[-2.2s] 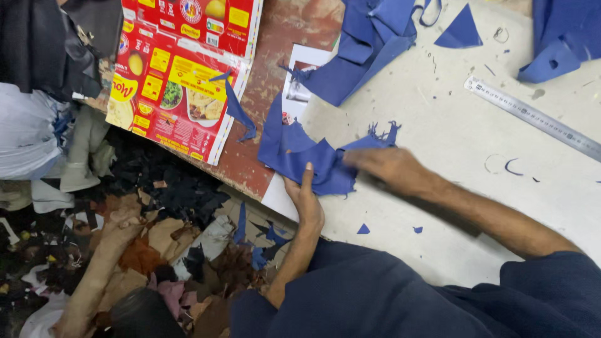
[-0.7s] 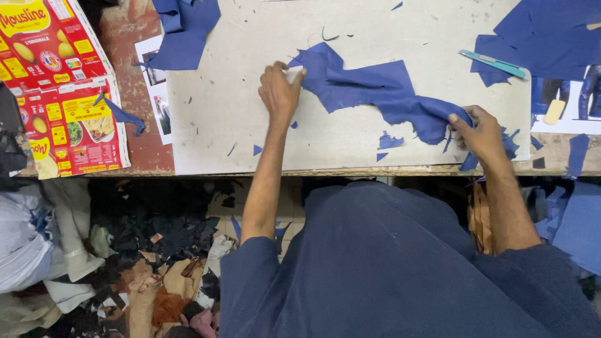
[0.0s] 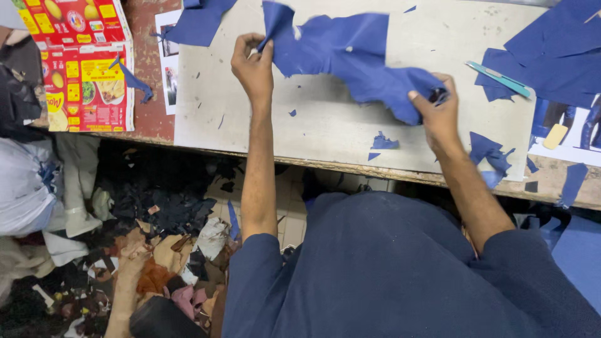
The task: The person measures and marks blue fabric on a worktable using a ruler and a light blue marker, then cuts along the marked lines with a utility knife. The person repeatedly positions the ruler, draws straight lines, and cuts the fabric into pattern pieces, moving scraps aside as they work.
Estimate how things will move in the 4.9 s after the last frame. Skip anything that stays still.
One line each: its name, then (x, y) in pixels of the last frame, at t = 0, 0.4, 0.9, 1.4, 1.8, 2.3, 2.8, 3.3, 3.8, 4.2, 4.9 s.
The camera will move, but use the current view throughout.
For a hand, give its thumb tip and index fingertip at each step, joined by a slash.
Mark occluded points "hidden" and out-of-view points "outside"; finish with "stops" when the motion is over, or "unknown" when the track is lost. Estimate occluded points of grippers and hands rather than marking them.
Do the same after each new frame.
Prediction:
large irregular blue fabric piece: (347, 54) (320, 103) (339, 107) (337, 111) (353, 117) (352, 115) (342, 112) (330, 107) (346, 116) (353, 114) (339, 115)
teal utility knife: (501, 80) (501, 80) (501, 80) (501, 80) (489, 75) (472, 83) (359, 108) (342, 107) (397, 127) (471, 161) (426, 154)
left hand: (270, 44)/(263, 40) (272, 103)/(267, 92) (313, 97)/(285, 80) (427, 169)/(422, 125) (331, 113)/(317, 81) (319, 100)/(293, 73) (312, 95)/(300, 93) (322, 109)/(324, 83) (329, 124)/(326, 76) (340, 120)/(342, 78) (417, 131)/(418, 96)
right hand: (409, 93)/(423, 79) (380, 125)/(398, 96) (400, 126)/(411, 108) (433, 118)/(430, 104) (499, 104)/(500, 85) (482, 99)/(484, 92) (374, 107)/(367, 105) (339, 111)/(334, 106) (385, 129)/(380, 123) (453, 152)/(450, 150) (408, 161)/(415, 155)

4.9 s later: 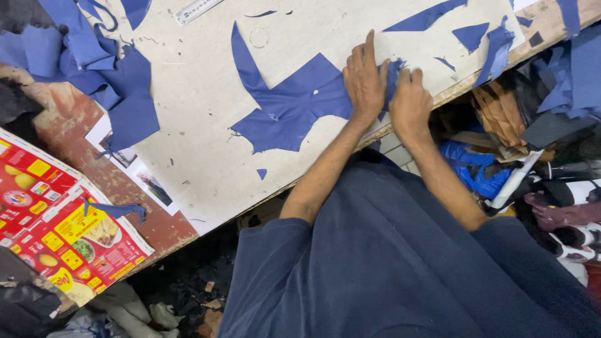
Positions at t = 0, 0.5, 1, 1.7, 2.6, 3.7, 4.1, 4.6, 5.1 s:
large irregular blue fabric piece: (310, 99) (295, 96) (295, 96) (303, 96) (306, 99) (284, 104) (315, 87) (392, 98) (256, 246)
teal utility knife: (419, 79) (388, 96) (375, 91) (452, 115) (367, 107) (360, 76) outside outside outside
rectangular blue fabric piece: hidden hidden hidden hidden hidden (330, 97) outside hidden hidden
small ragged blue fabric trimming: hidden hidden hidden (374, 108) (373, 96) (342, 140) stops
bent blue fabric scrap: (496, 52) (496, 52) (496, 52) (496, 52) (496, 52) (496, 52) (496, 52) (516, 25) hidden
left hand: (388, 62)/(369, 31) (340, 123)/(313, 89) (345, 118)/(310, 86) (297, 111)/(279, 80) (304, 119)/(291, 79) (277, 100)/(277, 95) (326, 82)/(328, 80) (417, 101)/(423, 94) (257, 249)/(247, 251)
right hand: (400, 94)/(403, 84) (367, 101)/(365, 101) (350, 113)/(343, 111) (406, 110)/(403, 107) (375, 103)/(364, 101) (358, 83)/(367, 67) outside (420, 84)/(399, 57) (367, 130)/(347, 89)

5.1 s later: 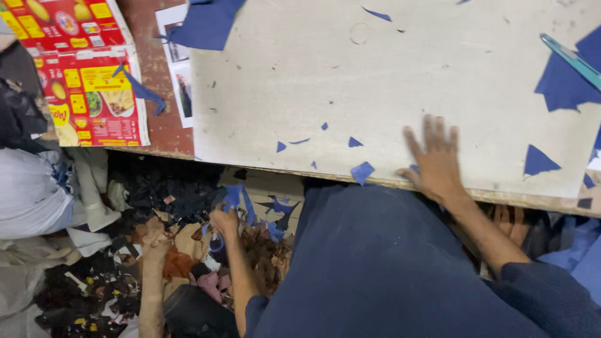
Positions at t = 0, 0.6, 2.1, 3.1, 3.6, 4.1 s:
large irregular blue fabric piece: (235, 199) (189, 202) hidden hidden hidden hidden
teal utility knife: (573, 60) (573, 60) (573, 60) (573, 60) (538, 50) (415, 108)
frayed blue fabric piece: (207, 26) (213, 15) (298, 71) (408, 110) (411, 112) (388, 118)
left hand: (234, 202)/(225, 198) (234, 138)/(231, 126) (268, 12)/(268, 6) (416, 136)/(393, 98) (389, 129)/(387, 89) (353, 109)/(347, 79)
right hand: (394, 176)/(403, 131) (260, 18)/(246, 11) (320, 127)/(323, 123) (481, 110)/(493, 101) (535, 68)/(544, 59) (417, 96)/(410, 91)

